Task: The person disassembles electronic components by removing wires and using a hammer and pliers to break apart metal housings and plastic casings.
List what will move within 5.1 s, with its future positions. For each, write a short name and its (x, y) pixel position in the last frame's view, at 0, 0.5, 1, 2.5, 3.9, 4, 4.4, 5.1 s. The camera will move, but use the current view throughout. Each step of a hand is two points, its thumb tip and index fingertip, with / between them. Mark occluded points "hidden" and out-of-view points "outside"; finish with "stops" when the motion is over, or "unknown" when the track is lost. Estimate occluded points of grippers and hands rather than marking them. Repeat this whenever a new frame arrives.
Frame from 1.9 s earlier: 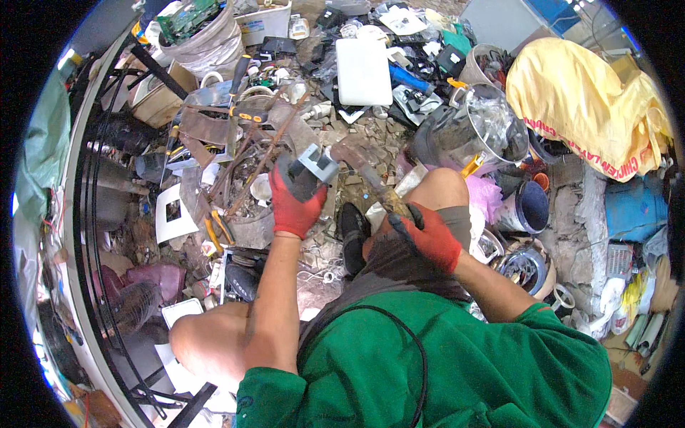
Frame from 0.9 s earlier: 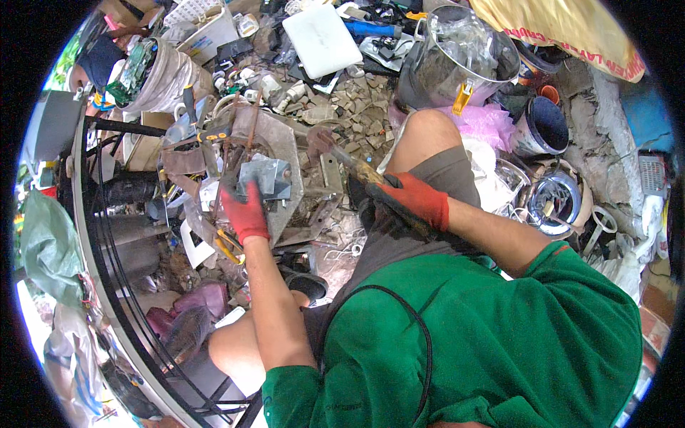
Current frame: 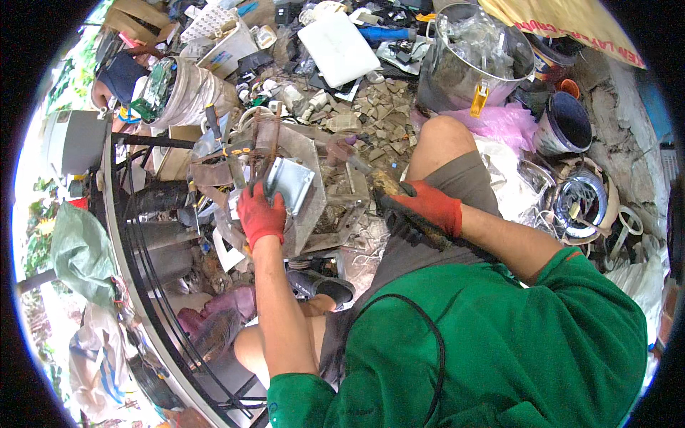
bent sheet-metal housing with inner block: (288, 185) (304, 199) (294, 191) (283, 194) (317, 168) (329, 165) (327, 160) (313, 169)
rusty claw hammer: (377, 178) (372, 180) (377, 180) (315, 179) (328, 134) (336, 103) (386, 174) (409, 134)
left hand: (278, 196)/(259, 184) (291, 206)/(281, 189) (283, 198)/(264, 182) (298, 209)/(259, 187) (335, 183)/(298, 176) (344, 181)/(302, 167) (337, 183)/(299, 157) (325, 191)/(301, 160)
right hand: (389, 200)/(388, 202) (388, 203)/(389, 200) (389, 207)/(392, 199) (350, 199)/(350, 174) (379, 178)/(368, 144) (388, 160)/(375, 132) (412, 196)/(412, 193) (417, 191)/(415, 161)

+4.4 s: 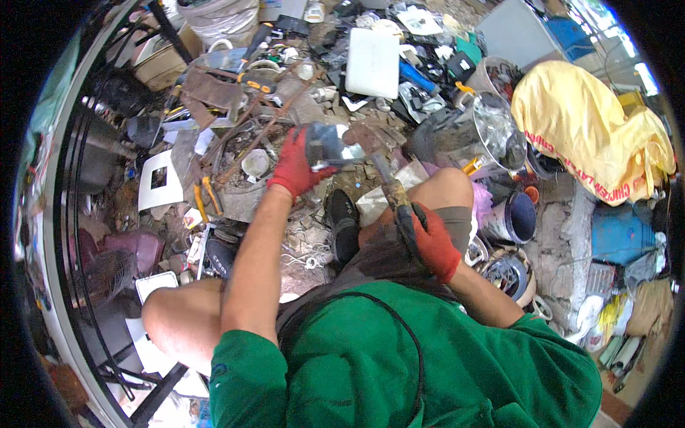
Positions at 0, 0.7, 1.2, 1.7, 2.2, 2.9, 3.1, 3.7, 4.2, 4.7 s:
bent sheet-metal housing with inner block: (334, 146) (316, 145) (313, 141) (315, 143) (303, 143) (309, 183) (308, 176) (293, 178) (289, 180) (179, 220)
rusty claw hammer: (390, 184) (442, 163) (421, 155) (400, 177) (404, 132) (348, 149) (350, 146) (332, 154) (332, 157) (337, 150)
left hand: (329, 171)/(310, 127) (313, 172)/(311, 131) (309, 168)/(294, 125) (314, 167)/(304, 125) (296, 161)/(286, 130) (285, 175)/(303, 172) (285, 177)/(286, 172) (285, 194)/(261, 164) (294, 201)/(264, 158) (197, 260)/(127, 203)
right hand: (406, 212)/(402, 212) (427, 209)/(429, 185) (422, 201)/(422, 178) (403, 203)/(406, 190) (396, 176)/(397, 148) (348, 199)/(341, 166) (345, 198)/(343, 163) (336, 203)/(335, 166) (336, 203)/(330, 169) (341, 182)/(354, 157)

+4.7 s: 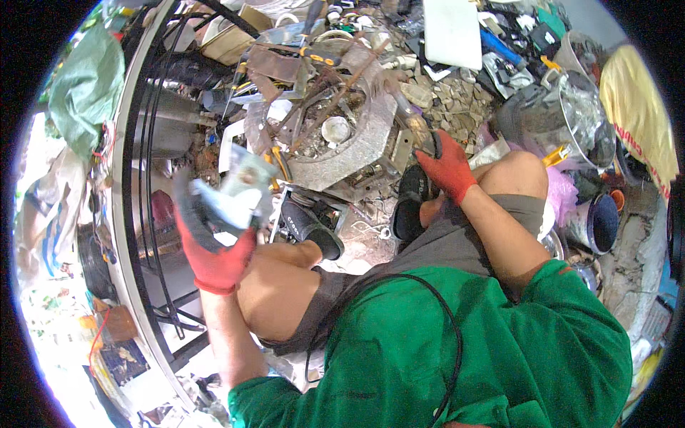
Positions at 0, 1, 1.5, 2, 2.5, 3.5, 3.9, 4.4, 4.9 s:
bent sheet-metal housing with inner block: (236, 190) (166, 204) (160, 206) (155, 200) (153, 205) (246, 171) (250, 170) (251, 173) (263, 181)
rusty claw hammer: (413, 122) (394, 126) stops
yellow-handled cutting pliers: (276, 163) (276, 163) (294, 172) (284, 155) (286, 119) (366, 183) (376, 184) (387, 162) (389, 224)
left hand: (251, 226)/(186, 178) (199, 225)/(127, 222) (191, 222)/(126, 226) (185, 209)/(126, 217) (180, 217)/(126, 218) (266, 208)/(194, 174) (270, 206)/(199, 169) (269, 210)/(204, 176) (276, 221)/(205, 174)
right hand: (416, 156)/(432, 131) (285, 169)/(298, 138) (295, 163)/(296, 165) (289, 139)/(283, 130) (293, 108)/(282, 97) (378, 193)/(347, 194) (371, 214)/(349, 197) (391, 204)/(387, 169) (441, 264)/(407, 235)

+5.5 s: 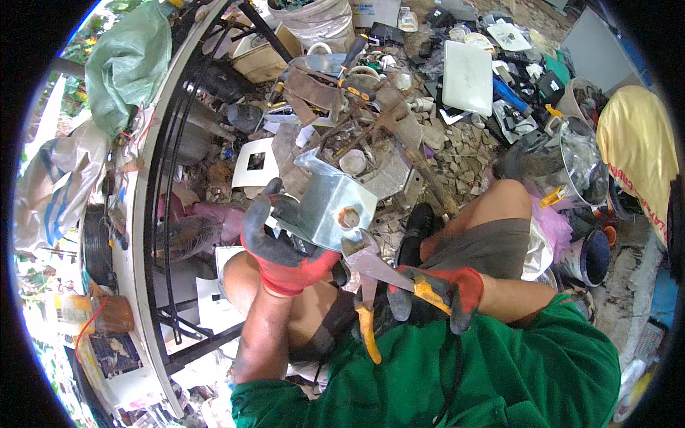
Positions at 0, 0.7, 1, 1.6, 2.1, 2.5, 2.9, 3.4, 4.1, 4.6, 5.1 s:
bent sheet-metal housing with inner block: (326, 207) (322, 199) (320, 206) (327, 200) (288, 178) (288, 174) (284, 173) (280, 178) (398, 225) hidden hidden
yellow-handled cutting pliers: (383, 287) (385, 270) (383, 275) (400, 260) (411, 228) (388, 194) (392, 208) (393, 206) (398, 201) stops
left hand: (336, 242)/(274, 193) (347, 236)/(272, 186) (341, 239)/(279, 196) (334, 237)/(277, 182) (287, 206)/(261, 166) (272, 200)/(290, 176) (259, 194)/(284, 176) (262, 206)/(282, 185) (389, 262)/(387, 209) unknown
right hand: (463, 334)/(388, 304) (450, 267)/(359, 286) (471, 300)/(404, 322) (465, 304)/(430, 309) (421, 264)/(404, 255) (383, 225)/(372, 206) (385, 229)/(387, 215) (389, 219)/(388, 207) (389, 205)/(389, 191) (395, 202)/(393, 190) (397, 196)/(395, 193)

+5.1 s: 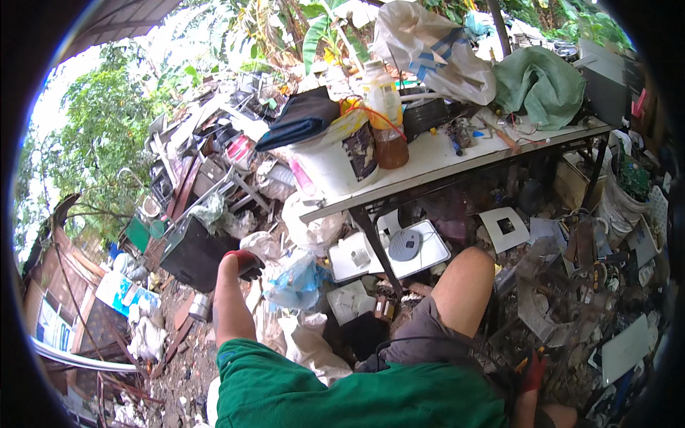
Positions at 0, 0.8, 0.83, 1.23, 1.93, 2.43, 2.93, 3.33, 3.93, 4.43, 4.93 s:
yellow-handled cutting pliers: (532, 356) (522, 346) (521, 345) (535, 342) (548, 337) (548, 351) stops
white ribbed electronics enclosure: (624, 349) (624, 349) (624, 349) (624, 349) (624, 349) (624, 349) (624, 349) (617, 349) (626, 338) (604, 338) (596, 345)
left hand: (259, 266)/(263, 270) (481, 290)/(491, 283) (490, 290)/(500, 282) (504, 317)/(512, 302) (523, 328)/(534, 311) (547, 336)/(554, 303) (532, 343)/(542, 307) stops
right hand: (534, 351)/(533, 349) (509, 355)/(518, 349) (509, 354)/(518, 349) (518, 350)/(531, 348) (526, 350)/(544, 345) (607, 372)/(611, 367) (605, 375)/(606, 396) (610, 368)/(604, 374) (623, 348)/(631, 351) (578, 358)/(588, 351) (594, 350)/(594, 351)

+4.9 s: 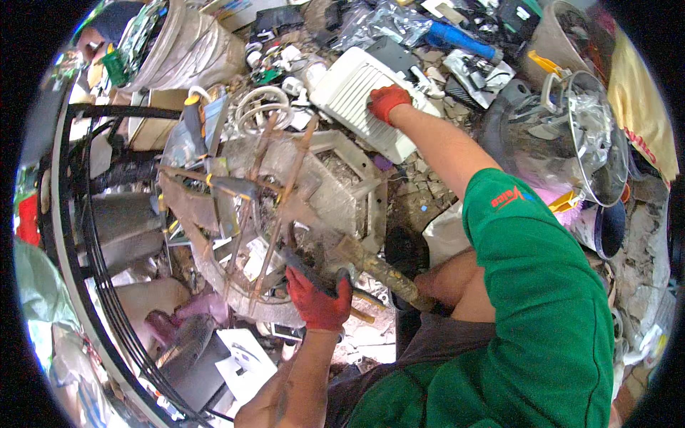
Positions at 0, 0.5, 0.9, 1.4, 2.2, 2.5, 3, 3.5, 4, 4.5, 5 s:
rusty claw hammer: (347, 248) (347, 248) (347, 248) (347, 248) (347, 248) (347, 248) (341, 238) (336, 228) (304, 161) (304, 159) (313, 197)
white ribbed electronics enclosure: (371, 103) (404, 124) (386, 121) (372, 272) (286, 415) (305, 404) (309, 414) (293, 354) (306, 304) (292, 243) (288, 316)
left hand: (345, 278)/(292, 262) (353, 268)/(300, 251) (340, 259)/(288, 250) (293, 316)/(258, 298) outside outside outside (277, 399)/(278, 376) (296, 346)/(298, 326) (257, 294)/(259, 284) (284, 315)/(261, 300)
right hand: (378, 100)/(382, 95) (403, 104)/(417, 94) (453, 105)/(462, 94) (431, 240)/(434, 228) (286, 405)/(298, 384) (326, 318)/(311, 290) (327, 270)/(305, 238) (348, 247)/(354, 208) (316, 188)/(331, 137) (314, 177)/(317, 130) (312, 187)/(311, 162)

